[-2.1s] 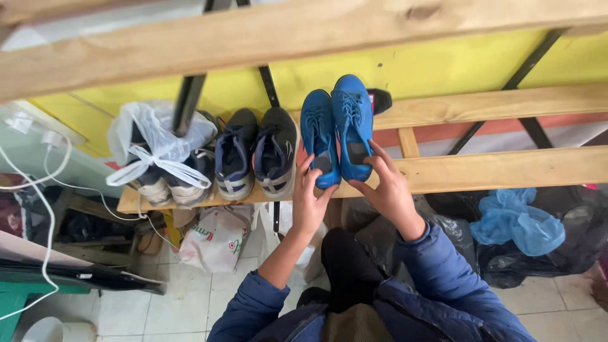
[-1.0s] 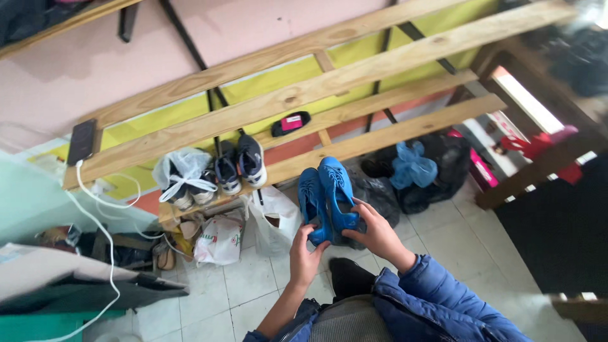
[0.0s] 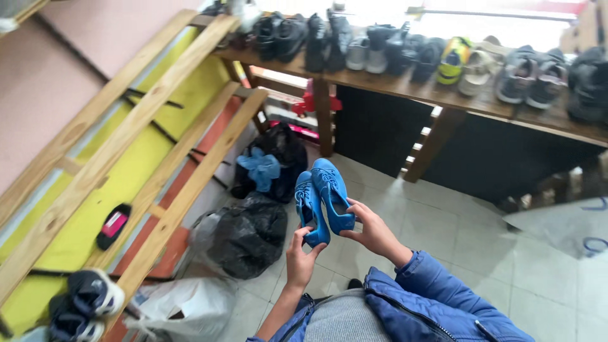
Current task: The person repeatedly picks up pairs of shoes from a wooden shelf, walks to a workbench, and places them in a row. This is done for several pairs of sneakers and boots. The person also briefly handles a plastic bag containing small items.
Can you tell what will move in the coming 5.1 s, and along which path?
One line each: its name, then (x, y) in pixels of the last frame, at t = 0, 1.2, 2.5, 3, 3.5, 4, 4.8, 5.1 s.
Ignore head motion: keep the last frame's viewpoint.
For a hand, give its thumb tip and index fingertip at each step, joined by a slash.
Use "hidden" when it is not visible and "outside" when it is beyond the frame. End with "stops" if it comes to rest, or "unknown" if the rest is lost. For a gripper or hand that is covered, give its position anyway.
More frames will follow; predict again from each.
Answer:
bright blue sneaker: (309, 207) (439, 148) outside outside outside outside outside outside
bright blue sneaker: (333, 195) (467, 156) outside outside outside outside outside outside
left hand: (325, 245)/(311, 231) (407, 198)/(410, 181) outside outside outside outside outside outside
right hand: (341, 235)/(344, 216) (432, 200)/(447, 197) outside outside outside outside outside outside

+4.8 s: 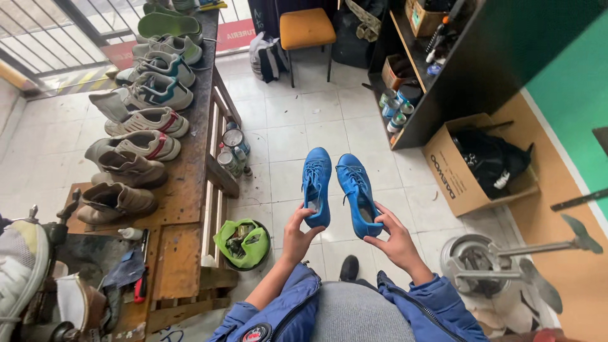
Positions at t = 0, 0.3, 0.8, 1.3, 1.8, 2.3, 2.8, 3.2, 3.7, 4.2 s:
bright blue sneaker: (316, 185) (317, 156) (280, 103) (253, 63) (219, 35) (199, 32) (186, 36) (182, 38) (181, 37) (187, 37)
bright blue sneaker: (358, 194) (366, 139) (316, 79) (278, 36) outside outside outside outside outside outside
left hand: (325, 228)/(314, 215) (335, 190)/(322, 182) (303, 120)/(290, 116) (274, 73)/(262, 70) (247, 33)/(234, 33) (227, 21)/(215, 23) (211, 22)/(202, 26) (205, 23)/(199, 25) (211, 23)/(200, 22) (226, 18)/(222, 22)
right hand: (362, 238)/(374, 226) (372, 185)/(381, 174) (333, 119)/(336, 106) (297, 75)/(298, 63) (271, 33)/(268, 23) (240, 12)/(233, 3) (217, 13)/(209, 5) (210, 19)/(203, 12) (216, 10)/(203, 5) outside

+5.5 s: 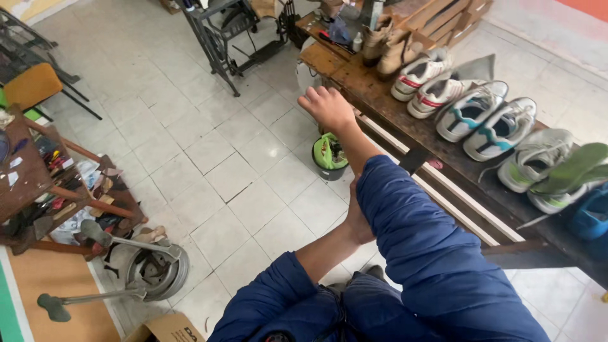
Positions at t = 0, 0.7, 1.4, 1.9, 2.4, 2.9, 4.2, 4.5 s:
left hand: (387, 200)/(395, 196) (334, 110)/(339, 97) (229, 58)/(234, 58) (220, 25)/(223, 25) outside outside outside outside
right hand: (310, 102)/(305, 99) (251, 32)/(248, 34) (237, 48)/(234, 48) (241, 33)/(235, 34) outside outside outside outside

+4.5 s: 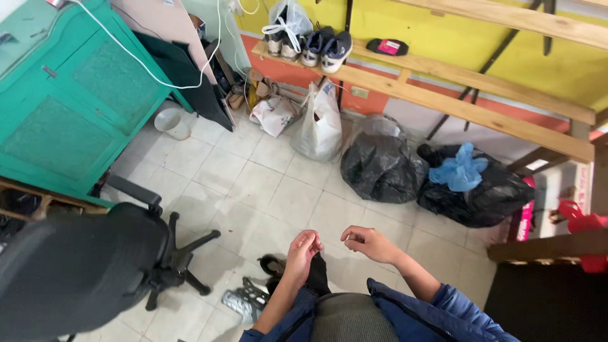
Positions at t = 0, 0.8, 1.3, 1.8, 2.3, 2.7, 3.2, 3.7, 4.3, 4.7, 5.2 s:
navy sneaker with white sole: (316, 46) (316, 46) (316, 46) (319, 43) (323, 47) (324, 51) (339, 41) (370, 41) (368, 71) (388, 127) (410, 209)
navy sneaker with white sole: (336, 51) (336, 51) (336, 51) (338, 48) (343, 56) (343, 58) (356, 49) (380, 50) (364, 95) (371, 154) (381, 228)
left hand: (313, 234)/(318, 238) (282, 149)/(282, 151) (304, 92)/(302, 89) (319, 65)/(317, 45) (321, 71)/(316, 61) (318, 82)/(310, 76) (322, 70)/(319, 60) (335, 65)/(338, 52) (329, 81)/(335, 71) (346, 124)/(355, 116) (365, 186)/(380, 182)
right hand: (346, 242)/(343, 243) (334, 140)/(336, 139) (323, 84)/(334, 78) (325, 67)/(343, 55) (330, 77)/(343, 72) (326, 84)/(338, 83) (332, 72)/(346, 72) (345, 67)/(357, 72) (328, 99)/(331, 108) (337, 143)/(335, 157) (353, 197)/(343, 214)

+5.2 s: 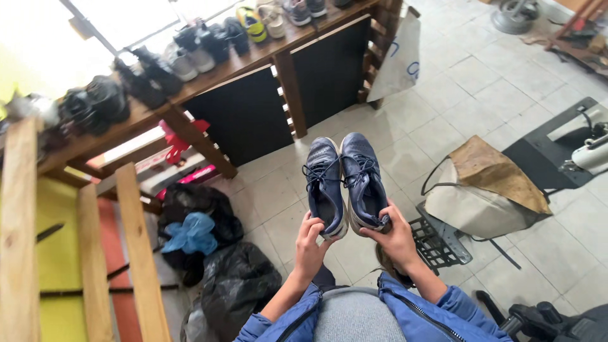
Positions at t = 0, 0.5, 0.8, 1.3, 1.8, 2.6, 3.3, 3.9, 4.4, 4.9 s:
navy sneaker with white sole: (325, 186) (325, 100) (344, 76) (408, 35) outside outside outside outside outside outside
navy sneaker with white sole: (364, 182) (361, 111) (377, 92) (434, 61) (491, 20) outside outside outside outside outside
left hand: (338, 236)/(325, 229) (329, 147)/(318, 138) (340, 121)/(332, 111) (396, 75)/(389, 65) (450, 32)/(444, 22) outside outside outside outside outside
right hand: (361, 230)/(381, 220) (352, 150)/(370, 144) (362, 127)/(380, 123) (415, 89)/(433, 87) (471, 43)/(491, 42) outside outside outside outside outside

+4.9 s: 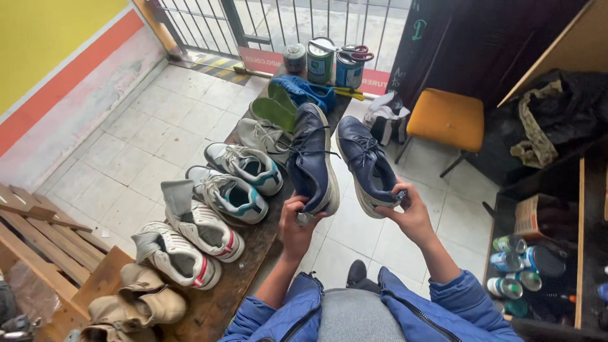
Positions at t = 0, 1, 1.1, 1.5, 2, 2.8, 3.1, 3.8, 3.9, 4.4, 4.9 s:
navy sneaker with white sole: (312, 160) (281, 122) (282, 120) (287, 118) (290, 122) (290, 122) (290, 122) hidden hidden hidden hidden
navy sneaker with white sole: (367, 165) (298, 95) (298, 100) (299, 103) (302, 106) (302, 106) (302, 106) hidden hidden hidden hidden
left hand: (327, 213)/(305, 210) (312, 137)/(296, 141) (313, 136)/(299, 138) (321, 130)/(295, 115) (326, 152)/(306, 150) (383, 256)/(382, 253) outside outside outside outside outside
right hand: (374, 209)/(392, 193) (320, 107)/(326, 92) (318, 108)/(320, 92) (328, 110)/(318, 88) (347, 109)/(338, 91) (356, 218)/(360, 227) (375, 303)/(383, 318) outside outside outside outside

